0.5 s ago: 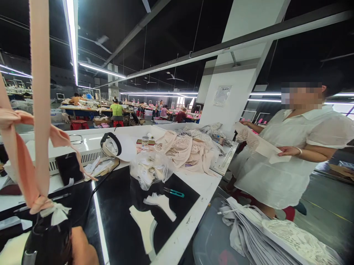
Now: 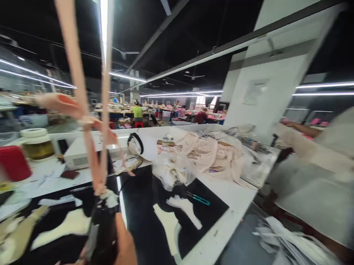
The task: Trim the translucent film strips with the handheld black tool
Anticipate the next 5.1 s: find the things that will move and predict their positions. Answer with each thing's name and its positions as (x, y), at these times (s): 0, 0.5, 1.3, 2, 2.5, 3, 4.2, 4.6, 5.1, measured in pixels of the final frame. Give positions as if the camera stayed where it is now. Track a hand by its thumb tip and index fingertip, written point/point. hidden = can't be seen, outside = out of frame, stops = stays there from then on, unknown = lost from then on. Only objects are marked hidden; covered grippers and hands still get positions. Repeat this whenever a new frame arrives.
black handheld trimming tool: (103, 232) (121, 230) (131, 212) (137, 211) (136, 211) (134, 213) (137, 213) (135, 218) (136, 222)
right hand: outside/(92, 218) (98, 251)/(109, 229) (107, 237)/(118, 214) (115, 230)/(124, 211) (114, 232)/(124, 210) (113, 234)/(123, 213) (115, 235)/(125, 212) (112, 240)/(124, 215) (113, 241)/(125, 221)

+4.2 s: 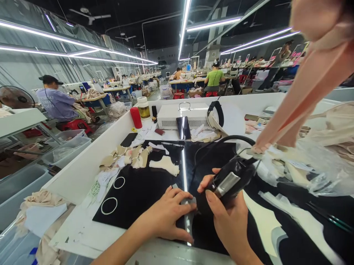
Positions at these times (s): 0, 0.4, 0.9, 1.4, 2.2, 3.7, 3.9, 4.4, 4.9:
black handheld trimming tool: (229, 183) (227, 186) (224, 189) (226, 199) (231, 200) hidden (234, 183) (236, 174) (230, 178)
translucent film piece: (188, 212) (187, 213) (187, 209) (187, 210) (187, 212) (188, 201) (190, 202) (195, 207) (190, 215)
left hand: (196, 248)/(199, 210) (197, 248)/(200, 211) (198, 246)/(202, 211) (198, 248)/(201, 210) (196, 247)/(203, 208) (176, 211)/(183, 204) (175, 211)/(182, 206) (189, 219)/(187, 218) (187, 219)/(196, 215)
right hand: (203, 187)/(213, 175) (203, 190)/(211, 176) (201, 190)/(208, 181) (203, 200)/(211, 185) (204, 203)/(212, 186) unknown

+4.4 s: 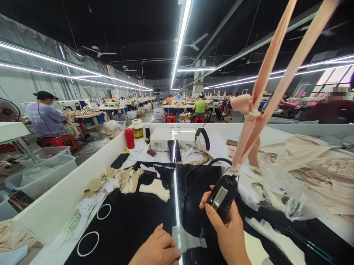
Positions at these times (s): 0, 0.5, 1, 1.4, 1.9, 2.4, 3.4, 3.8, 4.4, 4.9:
black handheld trimming tool: (221, 197) (216, 202) (215, 208) (215, 208) (213, 211) (210, 214) hidden hidden (214, 213) (214, 211)
translucent film piece: (187, 240) (182, 249) (180, 251) (180, 251) (180, 248) (180, 248) (180, 242) (183, 238) stops
left hand: (180, 256)/(179, 255) (179, 256)/(188, 249) (179, 258)/(189, 248) (179, 256)/(189, 247) outside/(188, 254) outside/(188, 256) (172, 261)/(184, 250) (174, 256)/(181, 250) (170, 252)/(181, 246) (170, 252)/(180, 245)
right hand: (205, 199)/(211, 190) (196, 206)/(203, 193) (195, 214)/(202, 200) (194, 214)/(201, 201) (193, 217)/(199, 202) (190, 223)/(196, 205) unknown

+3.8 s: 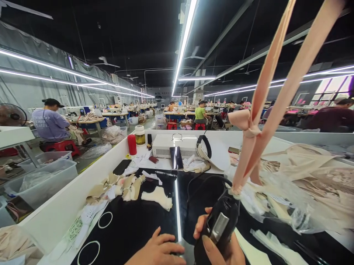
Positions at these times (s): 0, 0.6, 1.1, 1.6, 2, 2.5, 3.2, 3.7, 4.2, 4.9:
black handheld trimming tool: hidden (216, 223) (216, 222) (215, 220) (216, 220) (218, 220) (223, 224) (233, 220) (225, 220) (225, 220)
translucent film piece: (186, 252) (185, 251) (185, 251) (186, 251) (186, 251) (185, 255) (187, 259) outside outside outside
left hand: outside outside/(183, 262) outside/(182, 260) outside/(183, 261) outside/(181, 263) outside/(183, 262) outside/(187, 260) outside/(191, 257) outside/(199, 255) outside/(199, 255)

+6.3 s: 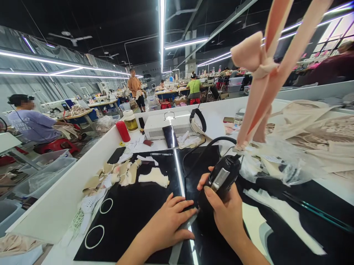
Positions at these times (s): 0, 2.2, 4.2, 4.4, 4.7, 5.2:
black handheld trimming tool: (221, 180) (226, 169) stops
translucent film piece: (183, 232) hidden hidden (171, 201) (162, 195) (154, 175)

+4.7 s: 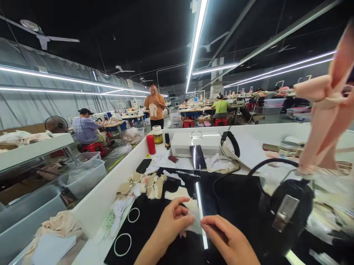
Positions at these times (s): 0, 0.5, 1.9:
translucent film piece: (192, 219) (182, 193) hidden
left hand: (197, 218)/(191, 200) (180, 187)/(179, 178) (184, 190)/(183, 184)
right hand: (204, 224)/(201, 228) (186, 191)/(184, 195) (197, 209)/(193, 200)

